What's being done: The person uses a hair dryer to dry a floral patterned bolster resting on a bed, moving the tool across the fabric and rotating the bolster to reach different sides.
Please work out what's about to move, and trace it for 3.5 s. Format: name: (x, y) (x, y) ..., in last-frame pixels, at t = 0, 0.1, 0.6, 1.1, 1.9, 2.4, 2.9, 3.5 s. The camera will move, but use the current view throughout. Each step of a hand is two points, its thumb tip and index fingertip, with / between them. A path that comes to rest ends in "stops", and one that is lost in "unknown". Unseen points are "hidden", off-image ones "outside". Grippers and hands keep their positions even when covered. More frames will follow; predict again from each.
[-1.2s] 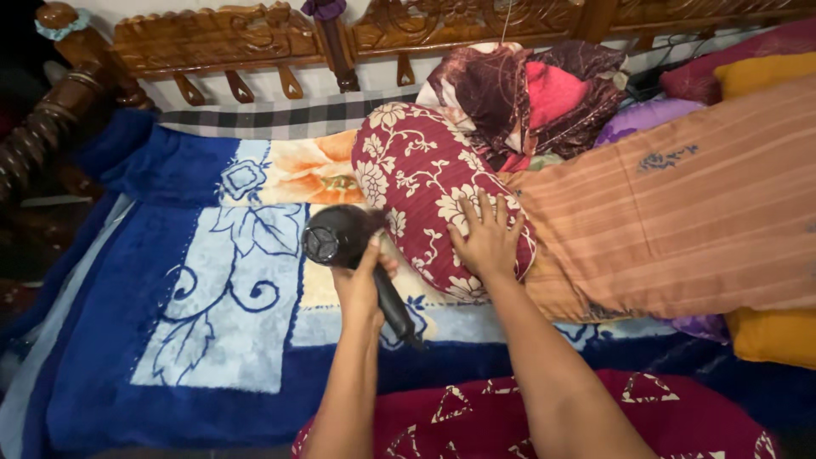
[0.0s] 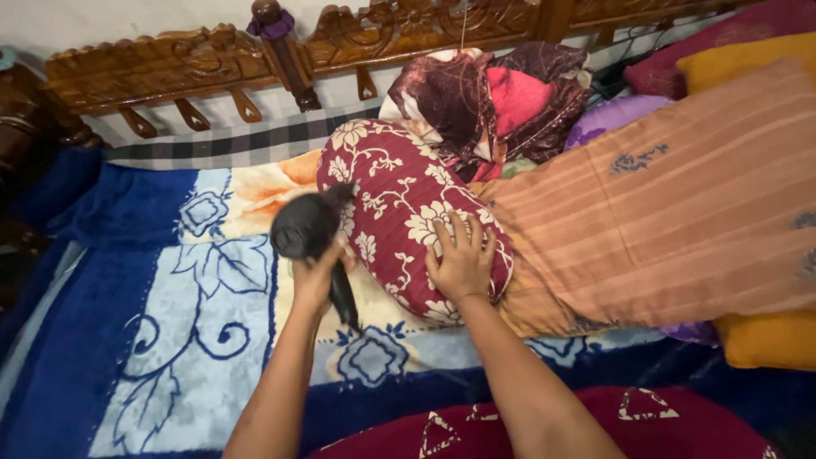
black hair dryer: (314, 233) (314, 251) (341, 164) (359, 193) (385, 234) (404, 343) (416, 183) (479, 314)
left hand: (340, 242)/(329, 232) (341, 268)/(334, 256) (369, 174)/(347, 165) (386, 210)/(365, 194) (416, 253)/(402, 241) (440, 372)/(425, 349) (441, 200)/(389, 168) (497, 351)/(451, 285)
right hand: (430, 247)/(437, 222) (428, 249)/(435, 222) (430, 244)/(437, 219) (432, 249)/(438, 224) (429, 273)/(443, 228) (452, 285)/(458, 252) (463, 293)/(516, 247) (467, 304)/(506, 251)

